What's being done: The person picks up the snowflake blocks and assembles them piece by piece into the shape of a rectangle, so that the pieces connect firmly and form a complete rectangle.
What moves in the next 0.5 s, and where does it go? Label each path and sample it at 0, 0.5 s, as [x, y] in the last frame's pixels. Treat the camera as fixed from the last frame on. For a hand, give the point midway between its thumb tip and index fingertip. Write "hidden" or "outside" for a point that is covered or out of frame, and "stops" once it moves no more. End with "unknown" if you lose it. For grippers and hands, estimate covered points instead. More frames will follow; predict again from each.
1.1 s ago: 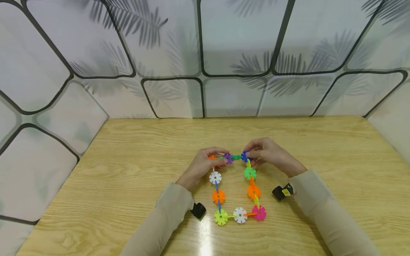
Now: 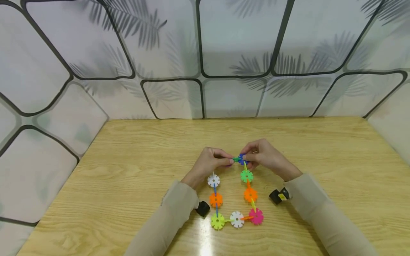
multicolored snowflake block rectangle: [233, 191] [232, 182]
left hand: [233, 160] [221, 144]

